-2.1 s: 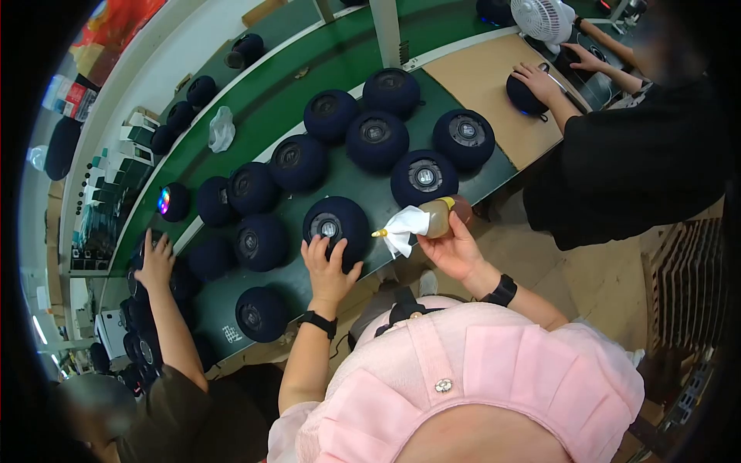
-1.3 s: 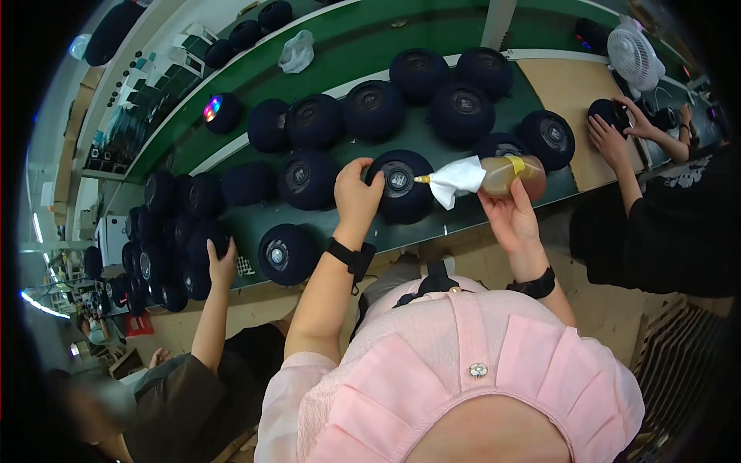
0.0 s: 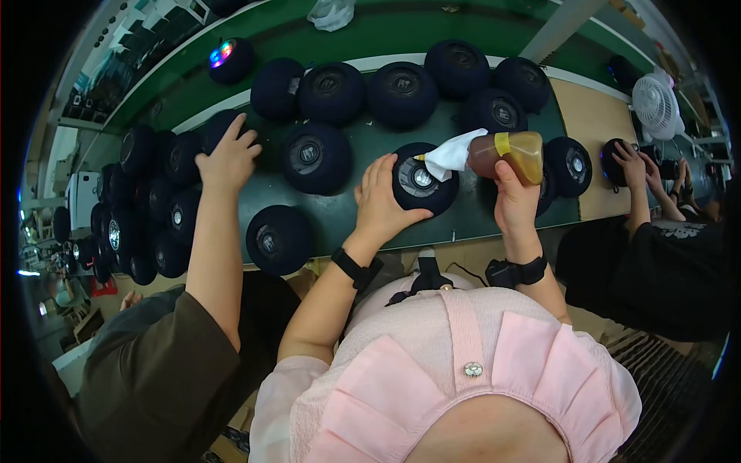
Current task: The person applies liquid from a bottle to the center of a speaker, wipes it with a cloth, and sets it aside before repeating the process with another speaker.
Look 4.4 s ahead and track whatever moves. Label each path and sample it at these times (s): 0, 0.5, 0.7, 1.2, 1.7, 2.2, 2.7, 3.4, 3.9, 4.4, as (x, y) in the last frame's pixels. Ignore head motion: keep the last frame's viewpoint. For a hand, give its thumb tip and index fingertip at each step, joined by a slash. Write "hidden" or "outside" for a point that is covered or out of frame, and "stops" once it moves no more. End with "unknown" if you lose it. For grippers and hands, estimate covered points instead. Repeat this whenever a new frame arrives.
glue squeeze bottle wrapped with white cloth: (492, 155) (486, 145) (483, 143) (486, 144) (482, 154) (473, 182) (488, 162) (489, 169) (478, 174) (469, 203)
right hand: (497, 164)/(511, 142) (472, 159)/(496, 134) (466, 158)/(493, 131) (473, 154)/(495, 130) (467, 168)/(496, 141) (461, 193)/(486, 166) (490, 171)/(503, 153) (497, 176)/(505, 157) (469, 188)/(489, 161) (459, 219)/(478, 191)

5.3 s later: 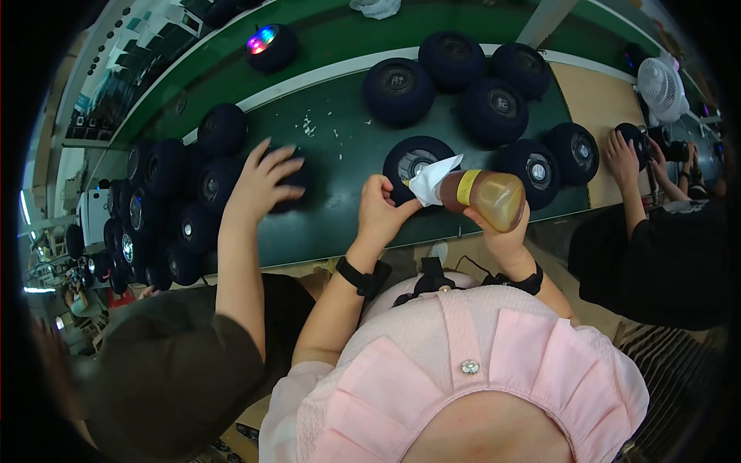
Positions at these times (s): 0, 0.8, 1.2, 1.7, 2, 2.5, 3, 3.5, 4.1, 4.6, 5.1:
glue squeeze bottle wrapped with white cloth: (476, 193) (502, 157) (499, 156) (490, 154) (485, 154) (464, 146) (480, 140) (444, 133) (436, 128) (438, 140) (420, 185)
round navy fabric speaker: (420, 172) (403, 165) (394, 161) (389, 166) (393, 175) (396, 172) (386, 175) (391, 174) (392, 172) stops
left hand: (419, 202)/(390, 190) (394, 180)/(366, 137) (382, 175)/(361, 149) (362, 164)/(348, 160) (351, 167)/(343, 157) (364, 167)/(360, 150) (360, 159)/(361, 156) (357, 155)/(357, 152) (360, 156)/(360, 153) stops
right hand: (460, 215)/(486, 184) (524, 158)/(503, 148) (516, 158)/(503, 145) (505, 155)/(490, 143) (498, 157)/(495, 140) (465, 154)/(472, 133) (491, 140)/(487, 127) (438, 146)/(455, 120) (423, 139)/(445, 111) (422, 155)/(448, 127) (410, 192)/(430, 165)

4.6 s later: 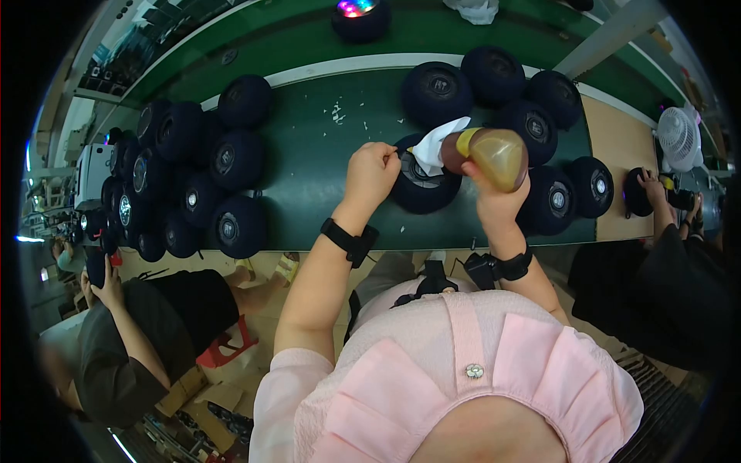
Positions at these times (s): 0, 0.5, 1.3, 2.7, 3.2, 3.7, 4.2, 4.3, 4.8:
glue squeeze bottle wrapped with white cloth: (480, 154) (458, 196) (488, 174) (505, 173) (475, 155) (454, 184) (480, 165) (480, 163) (496, 174)
left hand: (393, 155)/(392, 153) (395, 156)/(395, 152) (399, 156)/(397, 153) (383, 162)/(379, 162) (383, 159)/(380, 158) (384, 159)/(382, 159) (386, 154)/(383, 154) stops
right hand: (462, 165)/(492, 144) (446, 201)/(472, 178) (477, 187)/(503, 165) (519, 176)/(511, 162) (466, 167)/(485, 146) (445, 200)/(467, 171) (466, 177)/(490, 156) (480, 170)/(494, 153) (517, 175)/(496, 166)

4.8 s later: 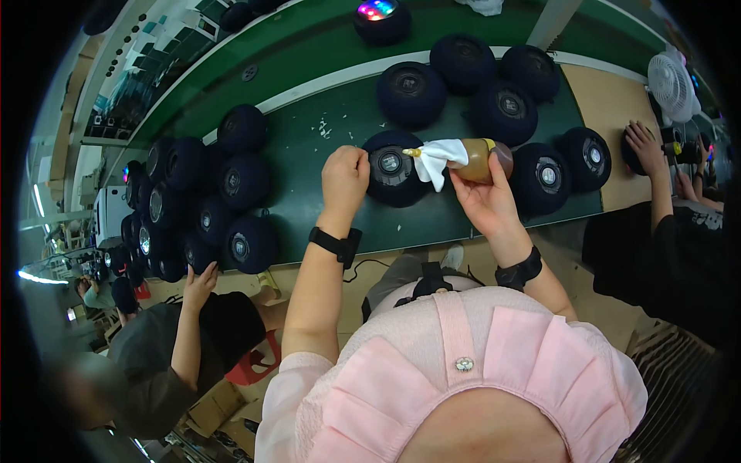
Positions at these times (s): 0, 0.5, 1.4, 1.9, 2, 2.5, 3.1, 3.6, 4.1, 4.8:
glue squeeze bottle wrapped with white cloth: (472, 159) (508, 174) (569, 188) (553, 191) (549, 192) (529, 177) (505, 178) (485, 171) (451, 161) (397, 149)
round navy fabric speaker: (396, 168) (392, 168) (450, 149) stops
round navy fabric speaker with colored lights: (381, 21) (381, 21) (381, 21) (400, 1) outside (342, 14) (324, 125) (315, 192) (283, 175) (262, 188)
left hand: (364, 156)/(362, 155) (346, 176)/(351, 167) (350, 76)/(354, 77) (380, 18)/(382, 34) (384, 18)/(385, 29) (326, 45)/(330, 49) (329, 172)/(331, 144) (335, 192)/(332, 178) (334, 150)/(336, 142) (318, 158)/(311, 149)
right hand: (493, 154)/(472, 150) (531, 171)/(508, 163) (591, 195)/(572, 178) (573, 195)/(554, 180) (569, 196)/(551, 182) (552, 179)/(530, 166) (530, 173)/(504, 164) (515, 166)/(485, 155) (476, 159)/(455, 147) (401, 153)/(413, 135)

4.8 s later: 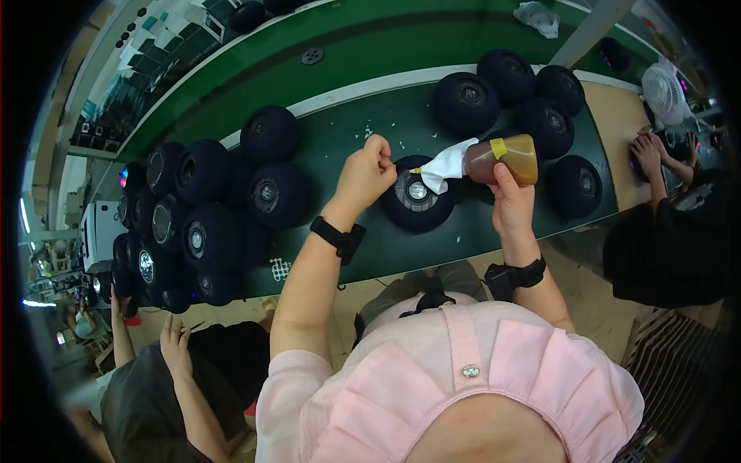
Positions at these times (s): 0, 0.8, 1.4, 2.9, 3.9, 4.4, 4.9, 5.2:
glue squeeze bottle wrapped with white cloth: (490, 161) (468, 167) (471, 152) (473, 181) (453, 175) (438, 172) (457, 171) (457, 175)
round navy fabric speaker with colored lights: (418, 193) (415, 195) (415, 193) (413, 194) (405, 188) stops
left hand: (390, 167)/(385, 156) (392, 168)/(384, 156) (392, 170)/(386, 154) (404, 207)/(379, 213) (370, 187)/(368, 187) (371, 187)/(370, 190) (369, 183)/(368, 183) (369, 175)/(367, 173)
right hand: (498, 165)/(502, 148) (448, 181)/(479, 150) (458, 161)/(485, 135) (482, 184)/(484, 170) (437, 190)/(459, 161) (422, 190)/(445, 161) (450, 181)/(466, 161) (459, 180)/(471, 163)

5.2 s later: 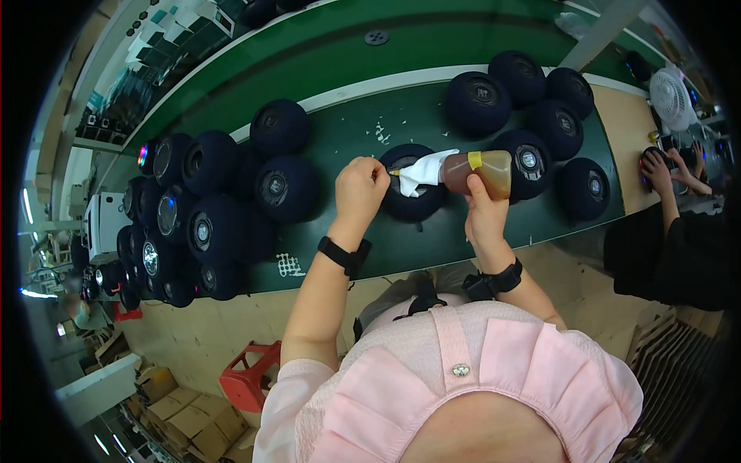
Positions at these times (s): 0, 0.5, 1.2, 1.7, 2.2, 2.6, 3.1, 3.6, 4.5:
glue squeeze bottle wrapped with white cloth: (469, 172) (482, 165) (481, 164) (448, 145) (427, 148) (439, 143) (451, 163) (456, 165) (465, 156)
round navy fabric speaker with colored lights: (412, 182) (404, 174) (396, 187) (395, 184) (393, 183) (392, 184) (393, 186) (392, 182) (396, 181)
left hand: (380, 171)/(378, 169) (384, 159)/(373, 161) (364, 178)/(361, 166) (359, 176)/(353, 162) (359, 175)/(353, 162) (359, 175)/(352, 161) (359, 175)/(353, 161) (369, 158)/(361, 146) (370, 185)/(358, 179)
right hand: (470, 178)/(483, 161) (502, 164)/(484, 156) (495, 165)/(490, 149) (443, 154)/(458, 131) (411, 165)/(435, 128) (430, 156)/(450, 128) (451, 168)/(462, 149) (461, 168)/(468, 151) (469, 161)/(476, 142)

